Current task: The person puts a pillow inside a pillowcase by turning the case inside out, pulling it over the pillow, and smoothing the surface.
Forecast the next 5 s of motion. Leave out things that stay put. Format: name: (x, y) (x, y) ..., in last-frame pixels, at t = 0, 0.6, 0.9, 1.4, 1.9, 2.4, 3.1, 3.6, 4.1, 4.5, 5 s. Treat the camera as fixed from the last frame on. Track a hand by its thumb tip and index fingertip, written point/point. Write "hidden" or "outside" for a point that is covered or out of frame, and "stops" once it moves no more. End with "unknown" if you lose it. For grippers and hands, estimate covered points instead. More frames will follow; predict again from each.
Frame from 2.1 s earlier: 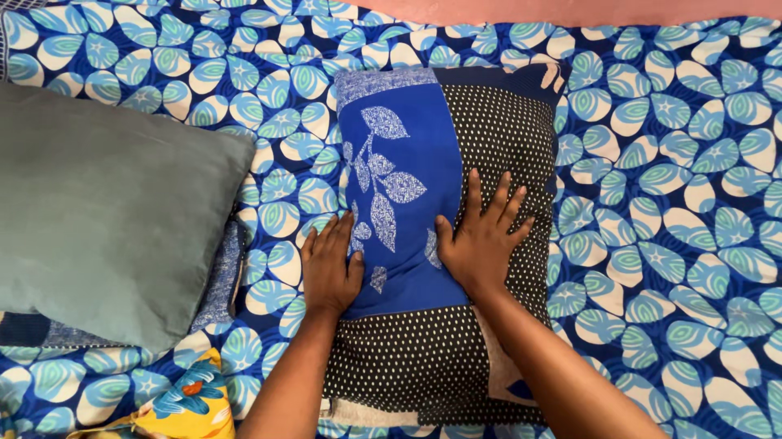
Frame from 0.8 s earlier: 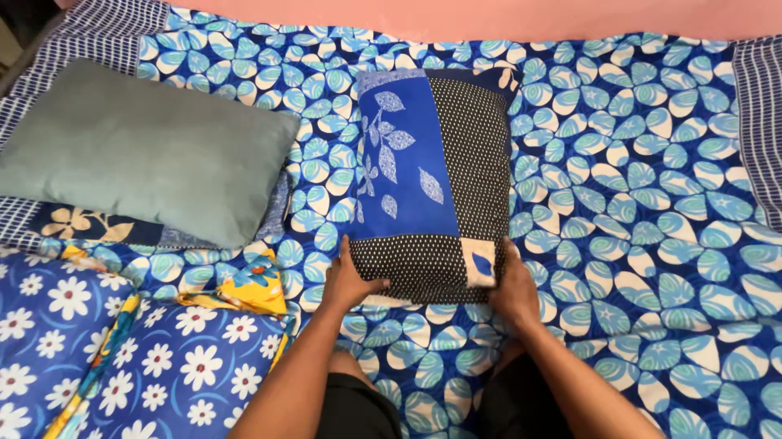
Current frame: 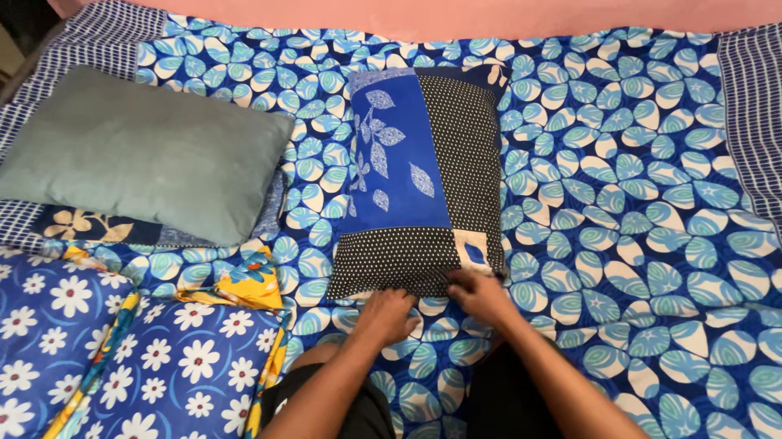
pillow in blue patchwork cover: (423, 183) (425, 165) (425, 164) (426, 163) (423, 167) (427, 169) (428, 162) (417, 109) (426, 54) outside outside
left hand: (415, 317)/(407, 300) (373, 240)/(383, 225) (382, 254)/(379, 255) (376, 255)/(374, 244) (371, 255)/(371, 252) (354, 280)/(357, 276) (365, 206)/(343, 214) (378, 153)/(360, 167) (375, 69)/(394, 90) outside outside
right hand: (452, 286)/(450, 273) (443, 263)/(438, 237) (445, 253)/(443, 244) (427, 272)/(414, 248) (471, 268)/(476, 242) (485, 269)/(477, 260) (481, 197)/(502, 206) (478, 189)/(486, 180) (495, 76)/(505, 88) outside outside

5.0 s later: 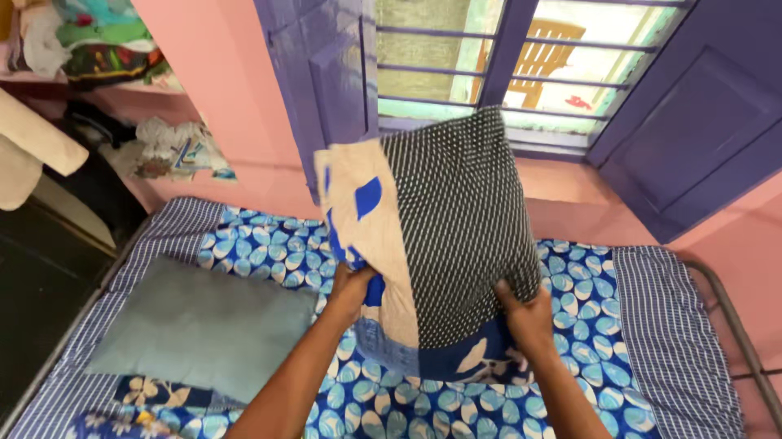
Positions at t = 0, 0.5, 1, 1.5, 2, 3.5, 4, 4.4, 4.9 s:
pillow in blue patchwork cover: (434, 250) (424, 234) (439, 235) (488, 283) (455, 288) (422, 297) (464, 335) (530, 352) (646, 368)
left hand: (379, 263)/(377, 246) (329, 221)/(357, 212) (380, 191)/(376, 175) (426, 256)/(428, 138) (506, 247)/(505, 220) (294, 241)/(299, 242) (374, 252)/(369, 255) (521, 221)/(503, 217) (601, 249)/(590, 218)
right hand: (501, 282)/(507, 273) (518, 262)/(536, 229) (506, 272)/(517, 250) (510, 278)/(508, 248) (599, 285)/(597, 245) (609, 321)/(583, 317) (663, 368)/(637, 366) outside/(718, 430) outside

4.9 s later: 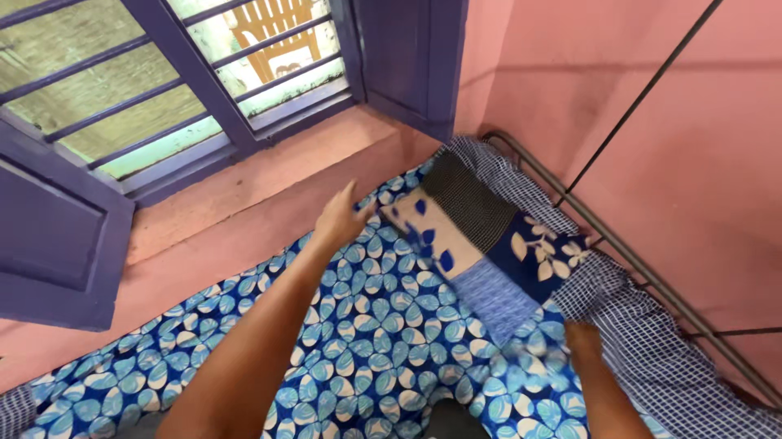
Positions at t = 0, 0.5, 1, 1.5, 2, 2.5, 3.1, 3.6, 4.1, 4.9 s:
left hand: (371, 207)/(352, 182) (226, 418)/(217, 408) outside outside outside outside outside outside outside outside
right hand: (559, 316)/(561, 324) (487, 333)/(485, 332) (362, 330)/(358, 325) outside/(126, 433) outside outside outside outside outside outside

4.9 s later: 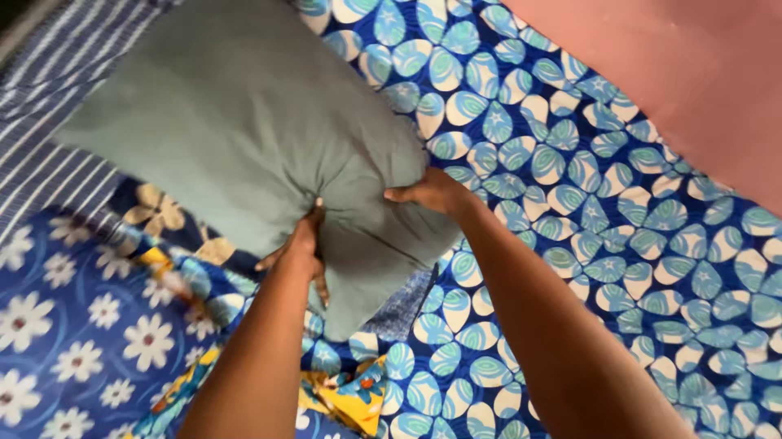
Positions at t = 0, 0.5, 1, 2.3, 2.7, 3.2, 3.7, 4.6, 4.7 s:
grey-green pillow: (275, 146) (327, 216) outside outside outside outside outside stops
blue patchwork pillowcase: (189, 232) (201, 220) (432, 303) (451, 407) (451, 407) (451, 407) outside outside outside
left hand: (316, 200)/(298, 241) (308, 263)/(305, 256) (542, 412)/(477, 349) outside outside outside outside outside outside
right hand: (385, 200)/(398, 177) (412, 208)/(434, 197) (676, 416)/(664, 397) outside outside outside outside outside outside

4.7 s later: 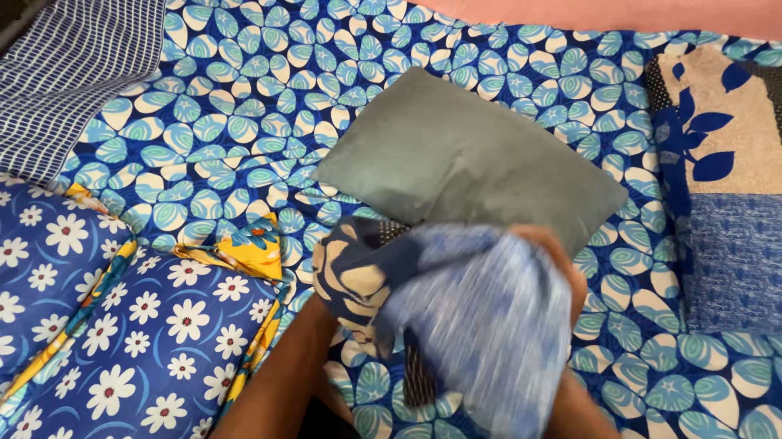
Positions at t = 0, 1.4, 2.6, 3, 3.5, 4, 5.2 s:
blue patchwork pillowcase: (452, 317) (439, 234) (455, 259) (447, 259) (444, 254) (441, 202) (407, 30)
left hand: (323, 199)/(367, 208) (494, 263)/(481, 264) (474, 240)/(492, 214) (471, 225)/(472, 213) (459, 213)/(458, 203) (414, 109)/(415, 99) outside
right hand: (478, 291)/(495, 236) (503, 268)/(510, 244) (519, 241)/(511, 222) (482, 238)/(489, 233) (472, 221)/(466, 222) (514, 199)/(506, 191) outside

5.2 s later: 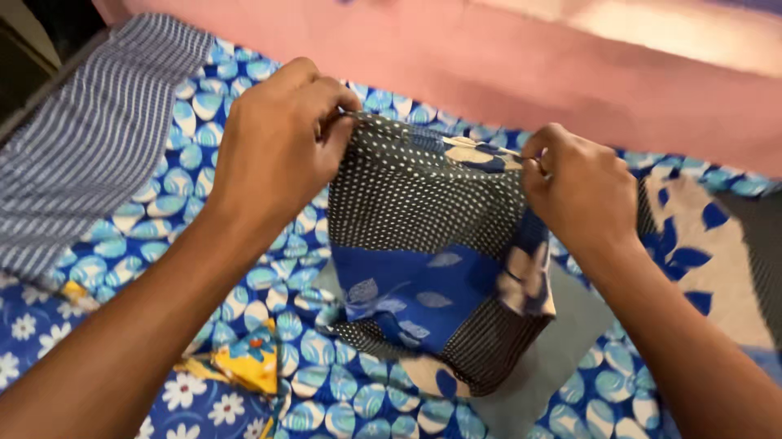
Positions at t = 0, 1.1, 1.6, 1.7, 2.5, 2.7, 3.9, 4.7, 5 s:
blue patchwork pillowcase: (434, 250) (551, 19) (580, 8) (580, 33) (640, 33) (681, 4) outside hidden hidden
left hand: (350, 118)/(347, 105) outside outside outside outside outside outside unknown
right hand: (532, 162)/(532, 151) outside outside outside outside outside outside unknown

